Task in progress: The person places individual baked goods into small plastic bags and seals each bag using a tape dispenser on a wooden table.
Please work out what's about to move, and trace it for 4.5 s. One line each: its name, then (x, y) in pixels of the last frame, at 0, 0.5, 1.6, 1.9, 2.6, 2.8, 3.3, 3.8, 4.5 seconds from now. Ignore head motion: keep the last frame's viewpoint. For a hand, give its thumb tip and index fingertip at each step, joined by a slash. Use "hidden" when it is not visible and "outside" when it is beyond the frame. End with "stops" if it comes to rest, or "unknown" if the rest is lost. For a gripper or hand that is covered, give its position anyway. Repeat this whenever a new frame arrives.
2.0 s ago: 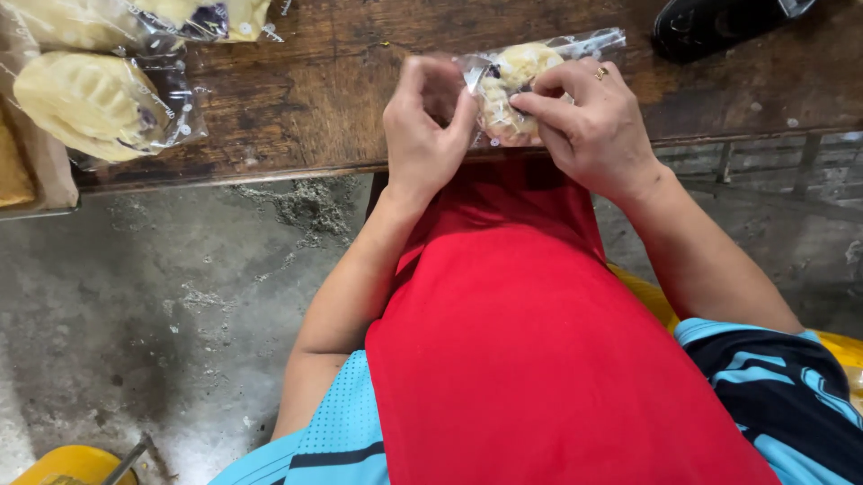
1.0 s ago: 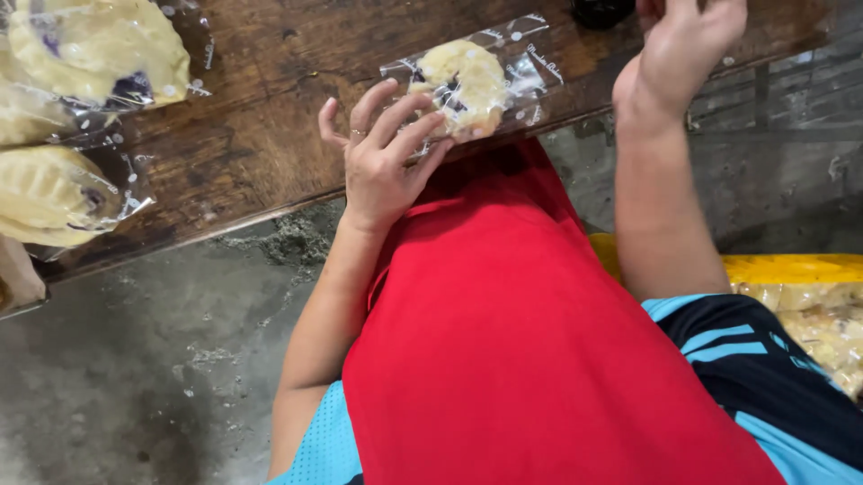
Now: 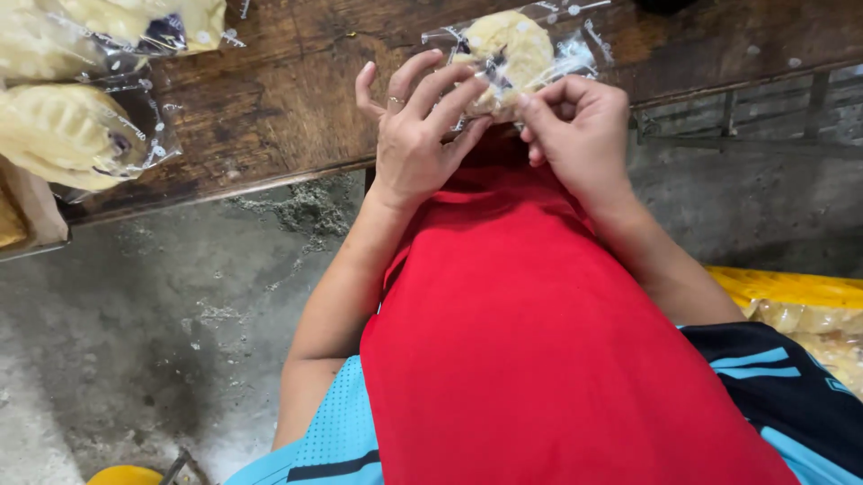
bagged round pastry with purple filling: (504, 59) (502, 63) (495, 50) (494, 53) (474, 52) (456, 95) (462, 70) (459, 77) (457, 96)
left hand: (485, 118)/(481, 82) (505, 131)/(490, 82) (492, 99)/outside (479, 104)/(471, 13) (469, 117)/(375, 11) (472, 118)/(422, 16) (456, 111)/(413, 35) (435, 100)/(420, 91) (470, 148)/(454, 93)
right hand: (525, 94)/(526, 108) (602, 71)/(636, 59) (522, 131)/(519, 119) (516, 58)/(523, 14) (509, 89)/(538, 46) (514, 110)/(510, 34) (535, 29)/(532, 28) (491, 66)/(502, 57) (479, 132)/(467, 89)

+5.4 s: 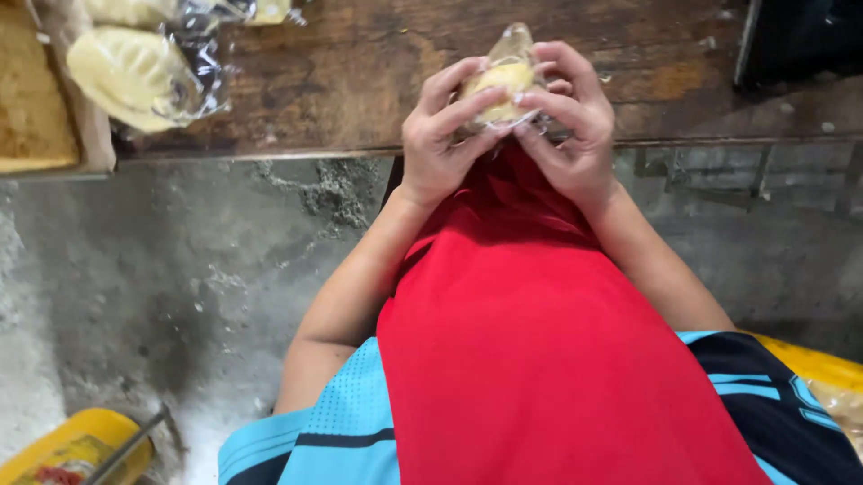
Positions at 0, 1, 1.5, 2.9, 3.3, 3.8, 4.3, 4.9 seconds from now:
bagged round pastry with purple filling: (504, 92) (519, 102) (516, 98) (531, 87) (530, 97) (528, 100) (553, 89) (540, 95)
strip of clear tape: hidden hidden hidden (601, 97) (563, 102) hidden hidden hidden
left hand: (504, 130)/(496, 90) (502, 96)/(521, 78) (508, 134)/(512, 114) (534, 122)/(536, 108) (534, 133)/(554, 98) (526, 129)/(518, 50) (522, 130)/(458, 33) (552, 142)/(521, 34)
right hand: (516, 122)/(521, 98) (540, 89)/(541, 85) unknown

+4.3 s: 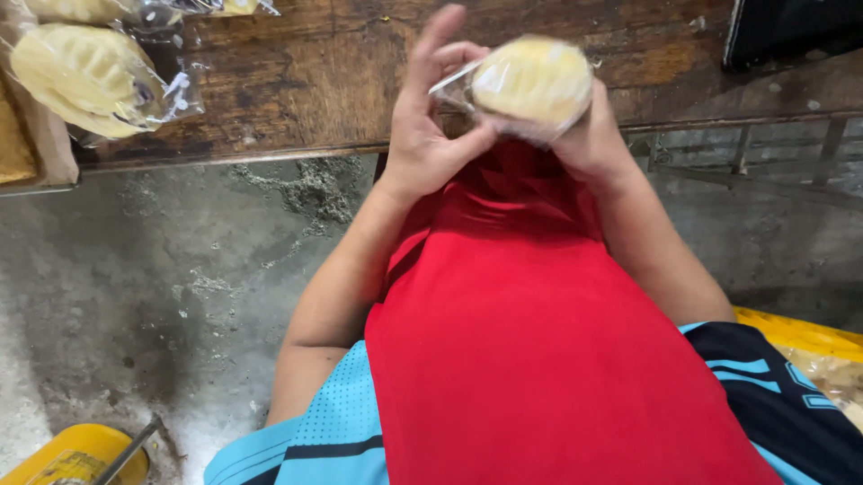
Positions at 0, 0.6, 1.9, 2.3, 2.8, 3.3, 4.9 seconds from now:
bagged round pastry with purple filling: (531, 84) (519, 86) (522, 86) (512, 80) (512, 85) (511, 87) (520, 83)
left hand: (501, 123)/(440, 20) (529, 138)/(502, 25) (501, 127)/(472, 55) (459, 92)/(446, 87) (475, 94)/(461, 83) (510, 138)/(503, 77) (512, 118)/(520, 101)
right hand: (510, 113)/(516, 62) (556, 88)/(552, 39) (610, 54)/(616, 32) (560, 71)/(576, 66) (548, 74)/(565, 68) (555, 98)/(536, 78) outside

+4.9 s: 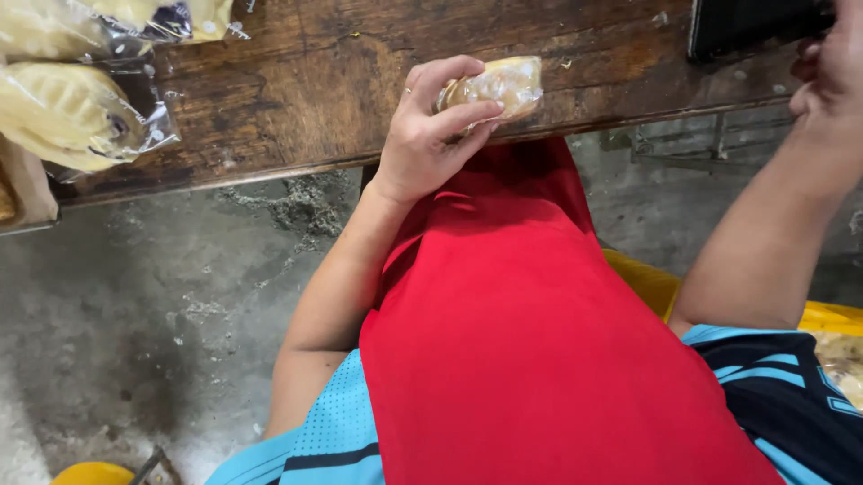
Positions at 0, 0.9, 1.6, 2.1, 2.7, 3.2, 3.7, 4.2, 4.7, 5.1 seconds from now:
bagged round pastry with purple filling: (494, 90) (494, 74) (489, 88) outside hidden hidden hidden hidden hidden hidden
bagged round pastry with large purple patch: (162, 18) (162, 18) (162, 18) (162, 18) (164, 32) (412, 30) (464, 62) (461, 61) (465, 52) (456, 42)
strip of clear tape: hidden (593, 75) (508, 102) hidden hidden hidden hidden hidden hidden hidden
left hand: (489, 124)/(494, 108) (495, 110)/(499, 92) (487, 116)/(490, 61) (410, 105)/(378, 24) (160, 66)/(54, 27) (400, 130)/(332, 65) (439, 144)/(424, 134) (427, 143)/(394, 91) (447, 158)/(392, 96) (440, 128)/(435, 107)
right hand: outside/(845, 5) (584, 95)/(586, 107) (506, 107)/(538, 71) (534, 44)/(549, 4) (254, 65)/(258, 37) (482, 81)/(485, 80) (508, 34)/(509, 17) (557, 27)/(556, 35) (630, 98)/(636, 63) (507, 140)/(499, 60)

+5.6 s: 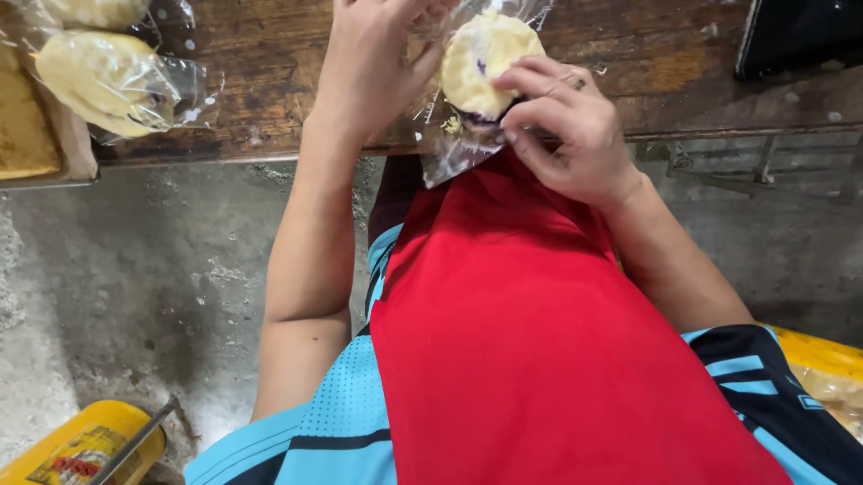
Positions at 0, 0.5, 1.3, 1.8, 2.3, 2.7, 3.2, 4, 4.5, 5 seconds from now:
bagged round pastry with large purple patch: (492, 66) (490, 72) (476, 88) (471, 93) (464, 88) (465, 99) (456, 101) (470, 96) (478, 89) (488, 73)
left hand: (430, 39)/(432, 12) (442, 72)/(444, 45) (490, 162)/(454, 123) (453, 125)/(431, 132) (447, 116)/(428, 119) (454, 99)/(429, 93) (456, 110)/(417, 57) (417, 91)/(414, 67) (460, 151)/(465, 117) (470, 134)/(469, 122)
right hand: (510, 129)/(514, 123) (510, 124)/(517, 119) (517, 89)/(536, 96) unknown

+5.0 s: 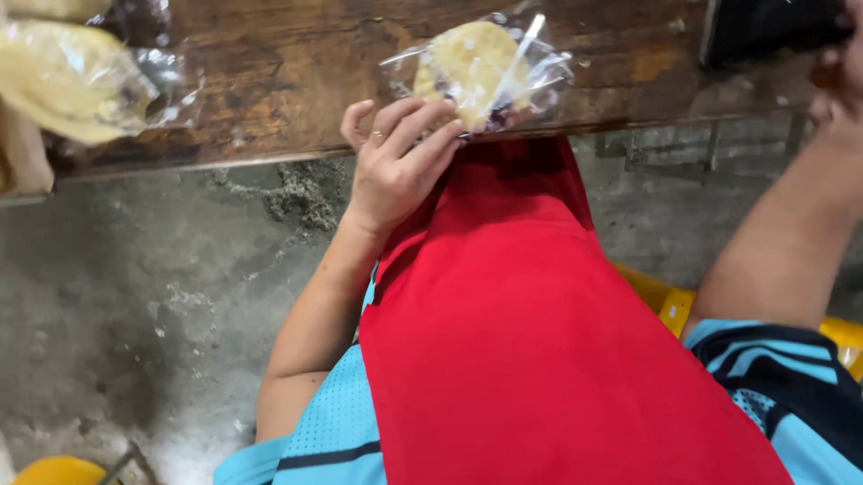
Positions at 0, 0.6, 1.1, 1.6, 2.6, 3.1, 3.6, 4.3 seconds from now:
bagged round pastry with large purple patch: (473, 75) (440, 85) (477, 81) (469, 95) (464, 89) (464, 90) (469, 91) (471, 92)
strip of clear tape: hidden hidden hidden (624, 132) (589, 26) (599, 37) (585, 43) hidden
left hand: (457, 136)/(457, 123) (439, 136)/(431, 116) (469, 127)/(466, 114) (458, 100)/(457, 94) (460, 106)/(458, 96) (479, 116)/(477, 105) (473, 142)/(478, 124) (478, 140)/(475, 111)
right hand: outside (806, 28)/(797, 35) (747, 91)/(737, 114) (611, 123)/(598, 125) (581, 55)/(564, 67) (585, 62)/(572, 68) (592, 72)/(577, 90) (494, 125)/(524, 99)

